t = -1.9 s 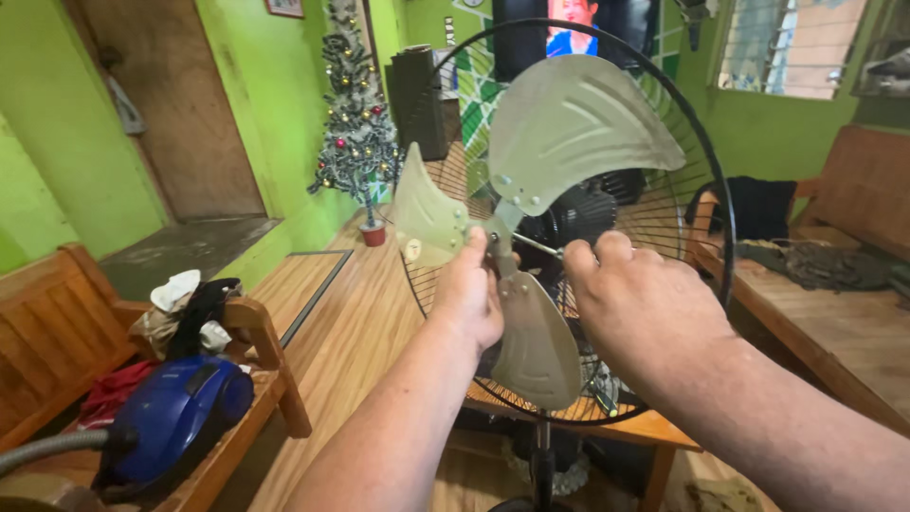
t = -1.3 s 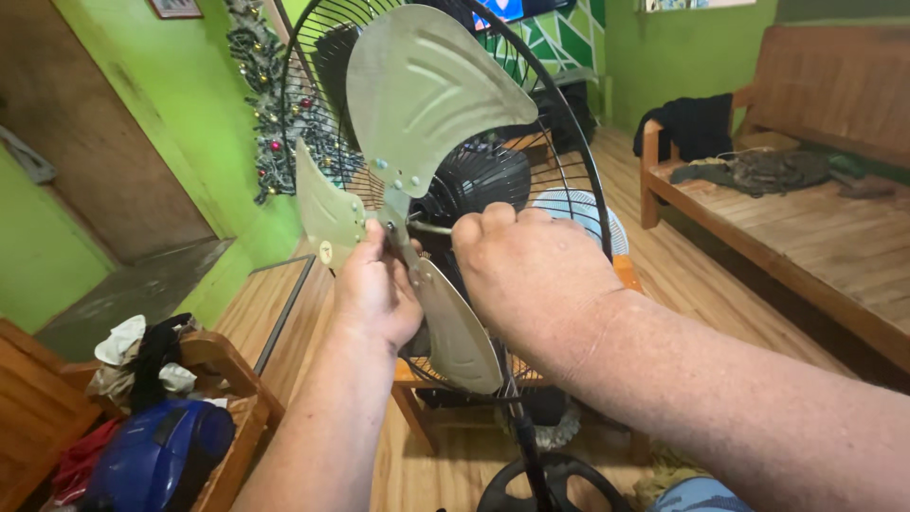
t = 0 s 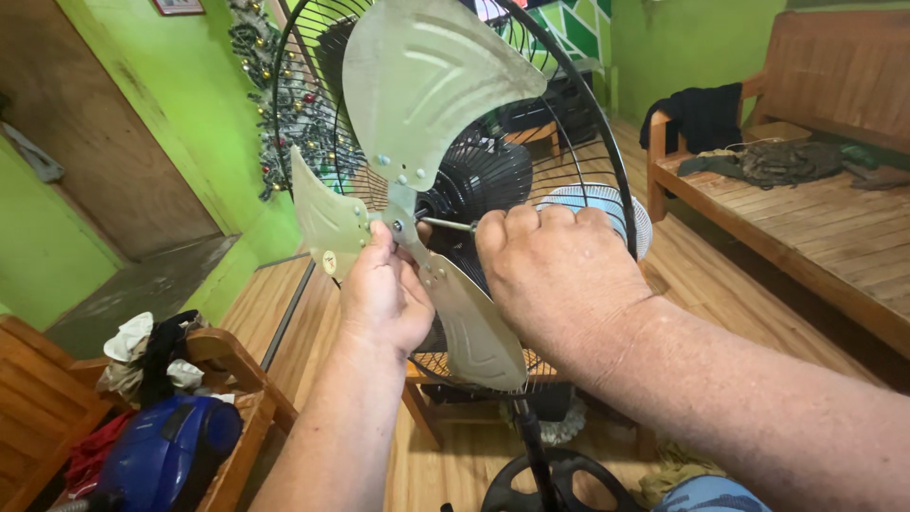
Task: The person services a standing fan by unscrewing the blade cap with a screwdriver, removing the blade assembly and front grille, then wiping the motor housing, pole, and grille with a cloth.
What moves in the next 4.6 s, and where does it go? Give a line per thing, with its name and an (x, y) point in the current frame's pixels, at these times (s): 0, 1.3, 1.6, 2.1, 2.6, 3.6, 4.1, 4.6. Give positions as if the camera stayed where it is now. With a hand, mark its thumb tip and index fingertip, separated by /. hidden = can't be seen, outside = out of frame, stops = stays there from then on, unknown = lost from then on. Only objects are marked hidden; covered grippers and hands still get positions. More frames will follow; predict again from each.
right hand: (512, 265)/(519, 245) (504, 254)/(507, 257) (506, 255)/(508, 243) (508, 241)/(504, 234) (484, 232)/(510, 230) (497, 228)/(518, 231) (503, 256)/(491, 236) (479, 230)/(514, 237)

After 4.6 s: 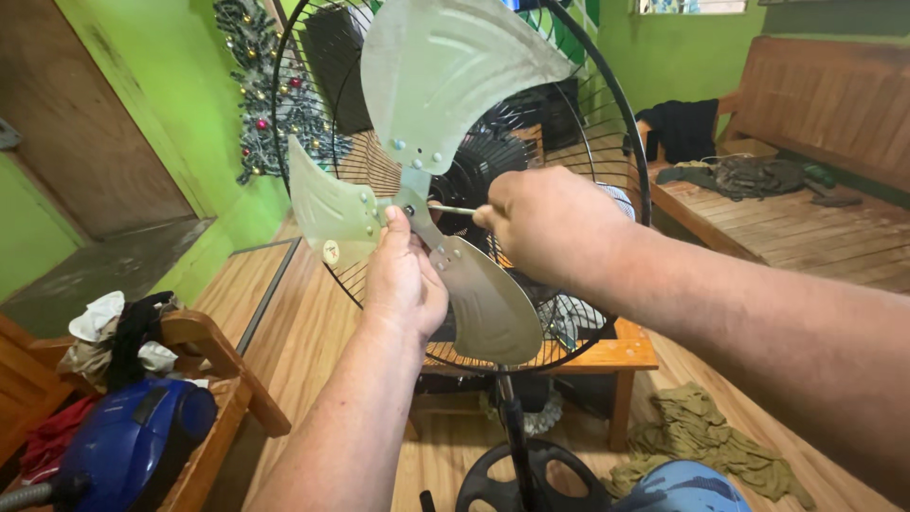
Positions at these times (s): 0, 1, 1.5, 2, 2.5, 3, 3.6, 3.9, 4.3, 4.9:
right hand: (483, 217)/(515, 227) (489, 223)/(494, 194) (488, 214)/(498, 207) (482, 217)/(501, 216) (481, 211)/(484, 244) (490, 226)/(498, 212) (499, 226)/(503, 216) (478, 230)/(521, 227) (480, 229)/(514, 227) (503, 230)/(510, 219)

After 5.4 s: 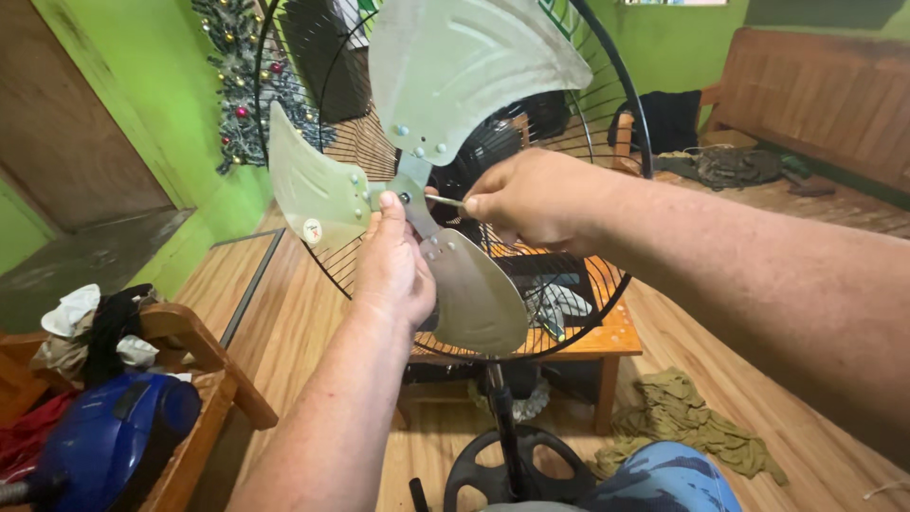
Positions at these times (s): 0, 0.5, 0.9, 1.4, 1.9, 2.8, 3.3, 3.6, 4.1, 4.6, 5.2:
teal-handled screwdriver: (464, 205) (453, 198) (455, 195) (458, 203) (450, 208) (432, 194) (463, 209) (450, 189) (455, 207) (470, 199) (458, 202)
three-blade metal fan propeller: (404, 198) (400, 196) (400, 197) (390, 196) (384, 198) (380, 197) (384, 194) stops
left hand: (382, 196)/(413, 193) (380, 198)/(410, 193) (379, 196)/(408, 192) (370, 193)/(398, 188) (367, 196)/(398, 192) (363, 195)/(388, 189) (364, 190)/(390, 188) (369, 193)/(393, 192) (364, 193)/(393, 190) (373, 197)/(400, 193) (371, 196)/(397, 191)
right hand: (474, 208)/(473, 214) (492, 223)/(483, 198) (498, 235)/(486, 213) (459, 208)/(472, 218) (454, 203)/(466, 219) (475, 232)/(474, 211) (440, 231)/(452, 197) (496, 219)/(490, 201) (472, 210)/(473, 209) (493, 218)/(486, 205) (492, 233)/(484, 208)

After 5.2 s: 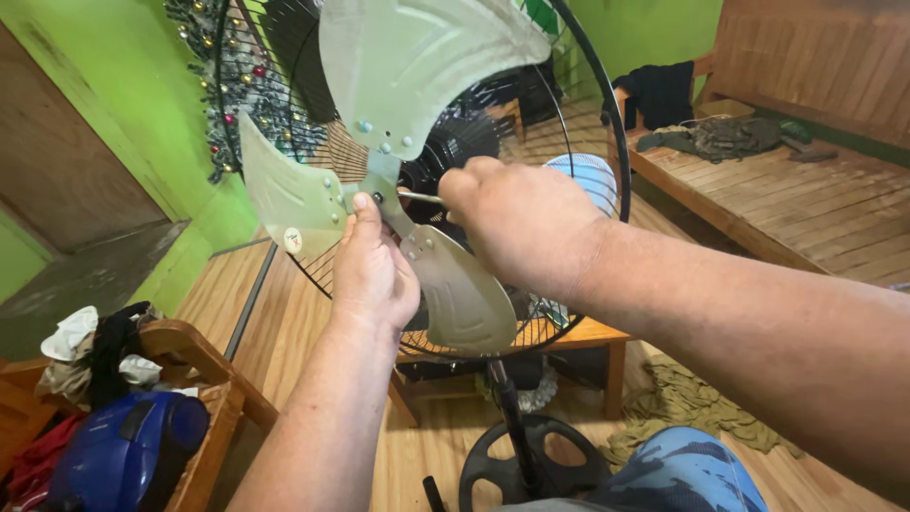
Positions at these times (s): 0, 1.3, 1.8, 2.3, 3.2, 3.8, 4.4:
left hand: (356, 200)/(383, 192) (351, 193)/(386, 189) (346, 197)/(378, 190) (336, 201)/(370, 192) (348, 196)/(382, 187) (357, 201)/(390, 194) (368, 199)/(399, 193)
right hand: (482, 230)/(471, 204) (447, 211)/(450, 224) (437, 225)/(436, 221) (451, 216)/(477, 252) (433, 210)/(450, 237) (450, 208)/(447, 231) (481, 227)/(476, 206)

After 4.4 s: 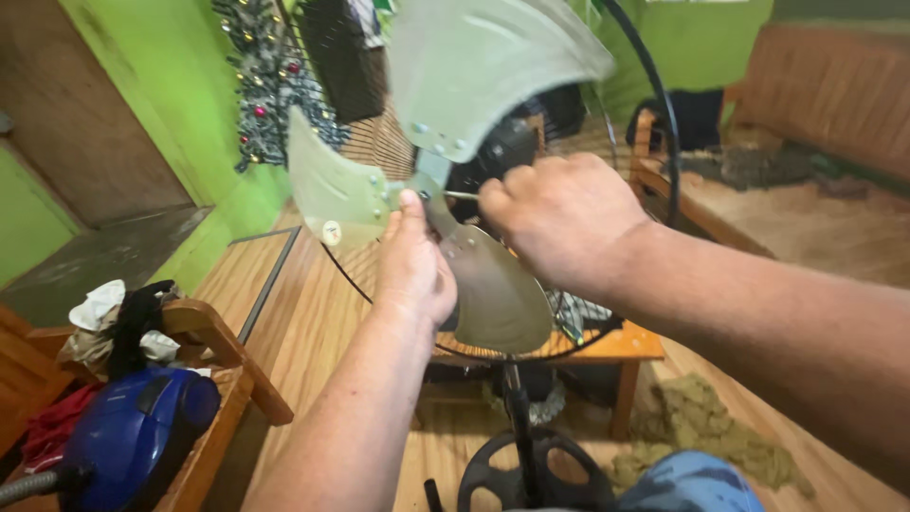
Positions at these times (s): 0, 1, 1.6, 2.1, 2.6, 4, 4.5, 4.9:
teal-handled screwdriver: (479, 198) (513, 197) (573, 309) (626, 400) (674, 453) outside (882, 477) (686, 385)
three-blade metal fan propeller: (424, 195) (411, 171) (393, 262) (365, 371) (431, 428) (785, 328) (729, 333) (595, 284)
left hand: (403, 197)/(432, 193) (383, 169)/(413, 188) (378, 270)/(391, 284) (364, 376)/(370, 355) (425, 425)/(433, 403) (425, 420)/(428, 381) (440, 415)/(439, 396) (445, 416)/(442, 393)
right hand: (516, 232)/(512, 211) (541, 234)/(506, 183) (563, 323)/(561, 307) (609, 410)/(592, 393) (652, 460)/(643, 455) (890, 368)/(874, 342) (861, 431)/(841, 425) (668, 339)/(668, 337)

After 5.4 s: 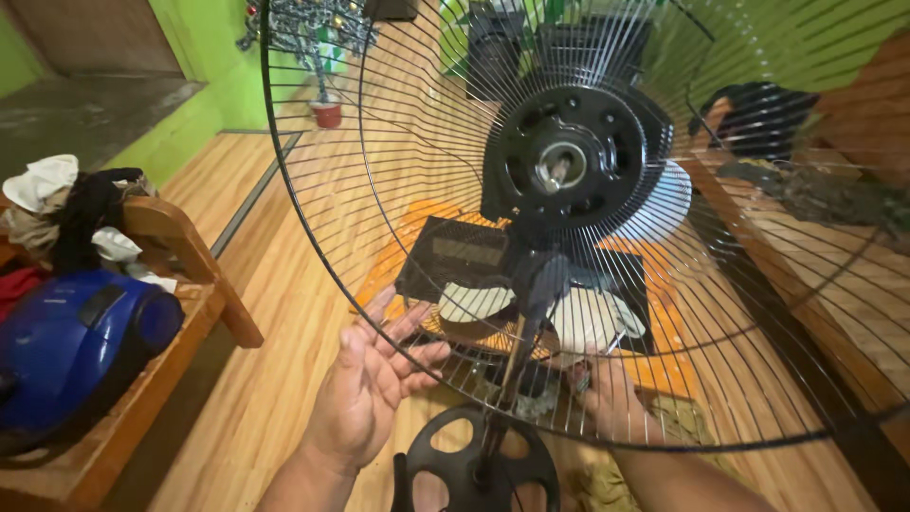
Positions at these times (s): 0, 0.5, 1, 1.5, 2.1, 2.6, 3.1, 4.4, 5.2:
teal-handled screwdriver: (599, 361) (613, 381) (630, 488) (630, 500) (623, 487) (628, 489) (656, 452) (505, 445) (645, 393)
black standing fan with rear grille: (562, 165) (551, 164) (522, 135) (515, 139) (528, 148) (569, 173) stops
left hand: (344, 328)/(390, 291) (395, 311)/(419, 285) (500, 392)/(487, 290) (519, 323)/(523, 303) (515, 313)/(495, 298) (461, 372)/(444, 320) (312, 345)/(329, 290) (490, 423)/(518, 407) (387, 389)/(395, 376)
right hand: (585, 341)/(584, 336) (595, 356)/(593, 346) (605, 477)/(598, 456) (608, 477)/(596, 458) (598, 470)/(585, 449) (598, 469)/(588, 449) (637, 435)/(631, 407) outside/(535, 463) (635, 385)/(635, 397)

